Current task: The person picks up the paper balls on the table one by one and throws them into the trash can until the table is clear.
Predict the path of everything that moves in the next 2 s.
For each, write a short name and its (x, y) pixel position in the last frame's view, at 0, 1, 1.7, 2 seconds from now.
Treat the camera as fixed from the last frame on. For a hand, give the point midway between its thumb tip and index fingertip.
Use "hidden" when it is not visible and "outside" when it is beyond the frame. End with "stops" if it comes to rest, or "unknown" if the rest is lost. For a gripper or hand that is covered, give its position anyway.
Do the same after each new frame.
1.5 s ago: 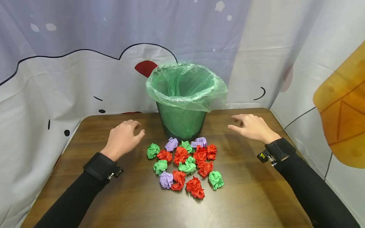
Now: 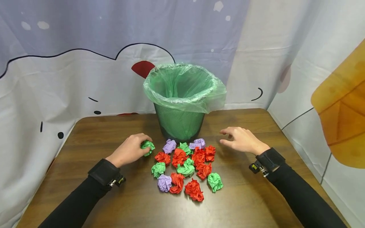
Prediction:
green crumpled paper ball: (148, 148) (131, 92) (149, 64) (157, 65)
left hand: (150, 144) (131, 88) (149, 62) (156, 62)

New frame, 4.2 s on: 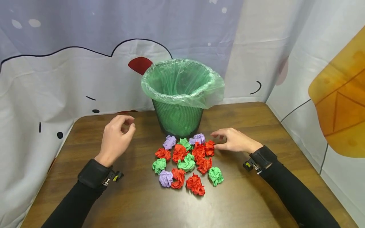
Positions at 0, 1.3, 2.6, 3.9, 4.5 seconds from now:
red crumpled paper ball: (210, 148) (211, 146) (228, 110) (215, 64) (197, 60)
left hand: (133, 123) (141, 136) (141, 139) (142, 141) (141, 142)
right hand: (210, 141) (207, 144) (225, 110) (213, 64) (196, 61)

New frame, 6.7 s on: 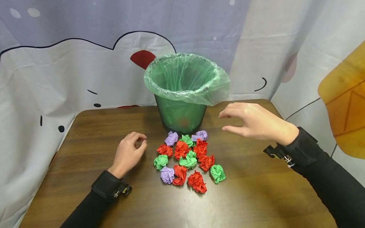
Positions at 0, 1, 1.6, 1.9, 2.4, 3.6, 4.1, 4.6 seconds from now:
green crumpled paper ball: (161, 162) (161, 162) (161, 162) (161, 162) (161, 160) (158, 144) (152, 122) (152, 99)
left hand: (145, 139) (145, 139) (149, 143) (154, 150) (160, 159) (157, 143) (150, 120) (148, 98)
right hand: (219, 125) (212, 165) (211, 171) stops

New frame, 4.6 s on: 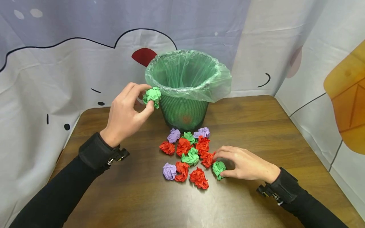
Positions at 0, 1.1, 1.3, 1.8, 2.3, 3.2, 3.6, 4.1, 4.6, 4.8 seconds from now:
green crumpled paper ball: (152, 97) (150, 54) (152, 50) (166, 68) hidden hidden hidden hidden hidden hidden
green crumpled paper ball: (219, 169) (219, 169) (219, 169) (219, 169) (219, 169) (219, 169) (219, 172) (221, 171) (225, 161) (229, 151)
left hand: (149, 95) (146, 53) (149, 50) (160, 51) (157, 63) (137, 98) (134, 109) (135, 117) (138, 121) (139, 124)

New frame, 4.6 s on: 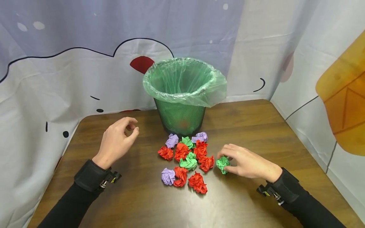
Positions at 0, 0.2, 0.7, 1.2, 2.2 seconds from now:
green crumpled paper ball: (223, 164) (226, 154) (234, 111) (228, 78) (201, 59)
left hand: (136, 126) (137, 129) (137, 132) (139, 135) (142, 141)
right hand: (217, 164) (221, 154) (230, 113) (225, 79) (197, 60)

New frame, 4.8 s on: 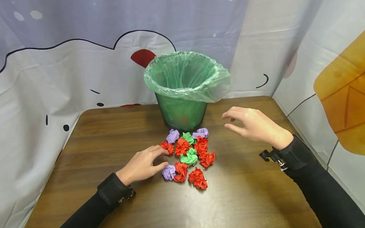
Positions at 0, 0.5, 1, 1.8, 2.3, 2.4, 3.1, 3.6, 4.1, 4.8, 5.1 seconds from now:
purple crumpled paper ball: (169, 172) (169, 172) (167, 168) (161, 147) (159, 126) (158, 121) (146, 88) (144, 71) (147, 54) (170, 86) hidden
left hand: (167, 158) (170, 165) (168, 167) (163, 146) (159, 126) (159, 122) (147, 88) (145, 71) (147, 55) (162, 59) (158, 67)
right hand: (221, 123) (221, 130) (222, 133) (223, 139) (222, 145) (222, 146) (222, 148) stops

